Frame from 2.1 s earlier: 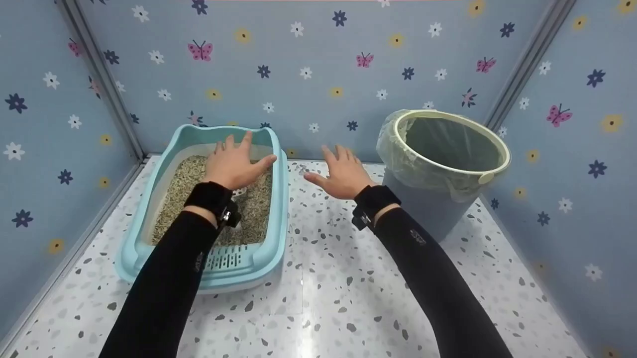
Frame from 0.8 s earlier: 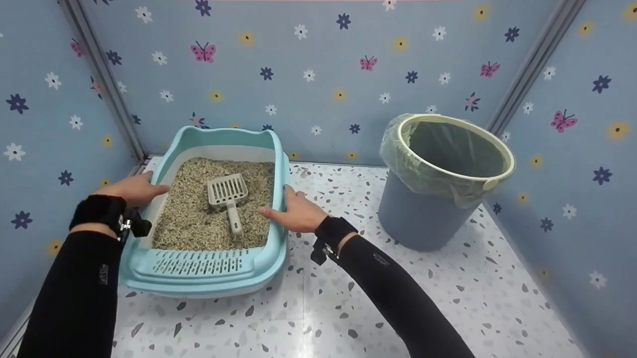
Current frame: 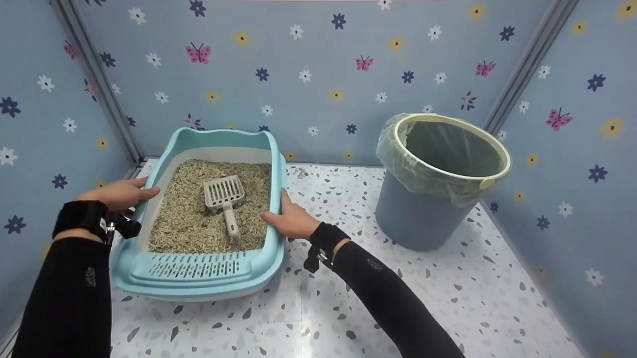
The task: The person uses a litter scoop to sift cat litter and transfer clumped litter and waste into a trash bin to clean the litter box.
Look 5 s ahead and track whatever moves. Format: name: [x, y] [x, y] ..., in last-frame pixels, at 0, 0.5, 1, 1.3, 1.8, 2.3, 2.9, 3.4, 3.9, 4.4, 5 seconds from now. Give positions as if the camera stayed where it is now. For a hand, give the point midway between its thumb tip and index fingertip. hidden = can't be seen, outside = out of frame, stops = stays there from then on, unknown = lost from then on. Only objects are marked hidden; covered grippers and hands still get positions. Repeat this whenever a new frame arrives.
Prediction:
light blue litter box: [203, 215] [203, 214] [220, 213] [233, 213] [244, 213] [255, 213] [266, 214] [272, 218] [275, 221] stops
left hand: [150, 179] [152, 178] [168, 178] [180, 176] [191, 175] [200, 175] [211, 178] [216, 181] [220, 184] [221, 187] [216, 193]
right hand: [265, 194] [266, 195] [277, 197] [288, 197] [298, 196] [306, 198] [316, 200] [323, 202] [327, 205] [329, 207] [313, 207]

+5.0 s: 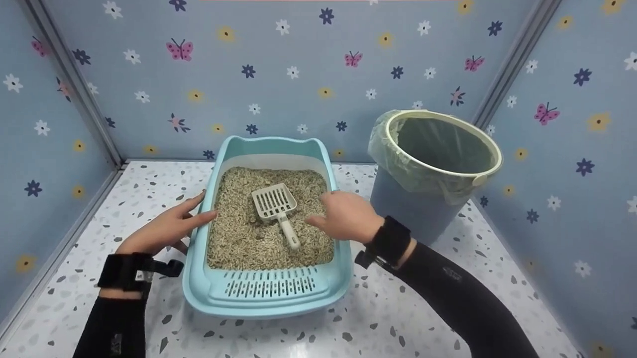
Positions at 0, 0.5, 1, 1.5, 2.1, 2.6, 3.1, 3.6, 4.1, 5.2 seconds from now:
beige slotted litter scoop: [276, 207] [273, 204] [269, 204] [279, 206] [293, 208] [310, 236] [305, 246] [289, 254] [264, 244] [250, 224]
right hand: [306, 209] [281, 224] [288, 222] unknown

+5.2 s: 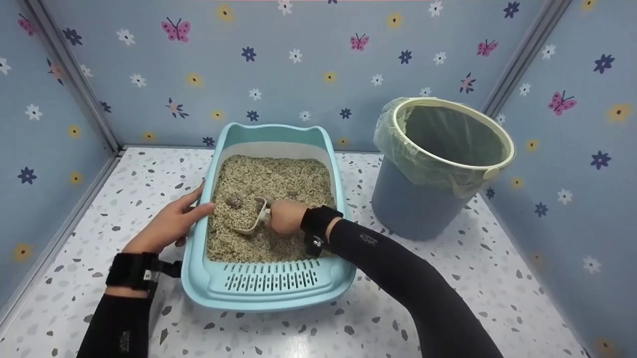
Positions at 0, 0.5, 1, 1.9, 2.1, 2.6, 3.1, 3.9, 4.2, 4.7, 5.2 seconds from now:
beige slotted litter scoop: [250, 216] [245, 209] [241, 201] [256, 182] [256, 180] [260, 179] [268, 181] [286, 206] [299, 201] [295, 202] [305, 199]
gray-brown litter clumps: [235, 202] [231, 200] [233, 191] [254, 174] [255, 175] [263, 176] [271, 176] [287, 200] [300, 196] [296, 198] [309, 199]
right hand: [266, 219] [265, 213] [263, 209] [278, 194] [279, 194] [285, 192] [296, 194] [316, 209] [328, 205] [325, 205] [334, 205]

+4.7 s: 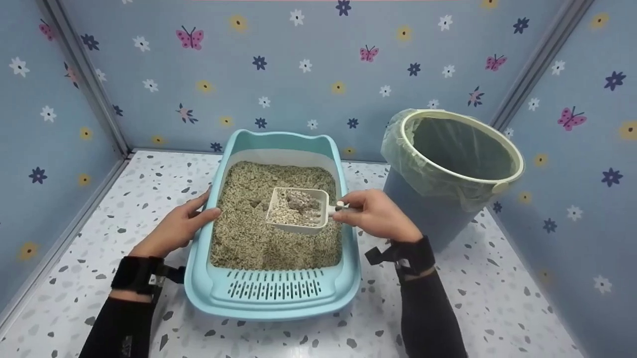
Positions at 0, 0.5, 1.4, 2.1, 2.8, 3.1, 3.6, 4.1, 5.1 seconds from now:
gray-brown litter clumps: [303, 206] [315, 208] [308, 210] [307, 211] [299, 215] [300, 220] [305, 219] [303, 219] [299, 217]

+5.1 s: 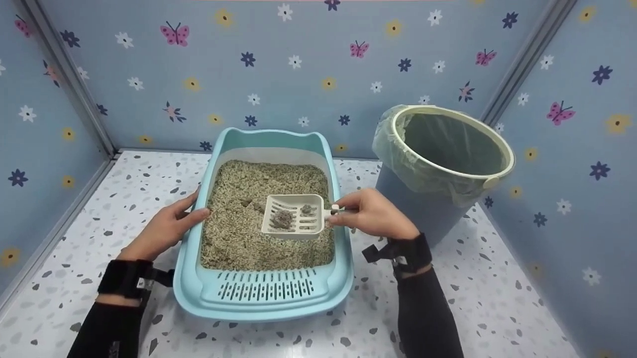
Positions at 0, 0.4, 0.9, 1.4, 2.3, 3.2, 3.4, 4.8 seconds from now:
beige slotted litter scoop: [296, 216] [297, 214] [295, 212] [304, 200] [360, 140] [441, 121] [448, 125] [444, 126]
gray-brown litter clumps: [290, 216] [291, 214] [288, 212] [296, 200] [353, 138] [433, 119] [441, 124] hidden
right hand: [321, 218] [325, 217] [325, 216] [336, 205] [388, 156] [457, 136] [462, 139] [466, 136]

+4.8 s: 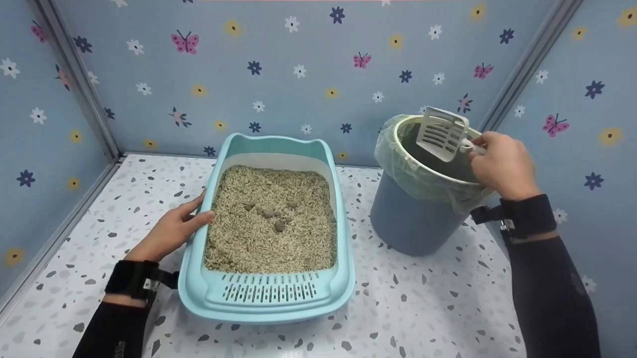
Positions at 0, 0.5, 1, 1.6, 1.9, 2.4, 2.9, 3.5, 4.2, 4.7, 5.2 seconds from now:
beige slotted litter scoop: [444, 135] [415, 126] [346, 170] [315, 215] [315, 230] [317, 239] [311, 241] [293, 238] [268, 224] [262, 218] [257, 213]
right hand: [465, 145] [435, 143] [367, 175] [336, 206] [330, 204] [318, 197] [315, 204] [308, 210] [284, 218] [276, 214] [267, 213]

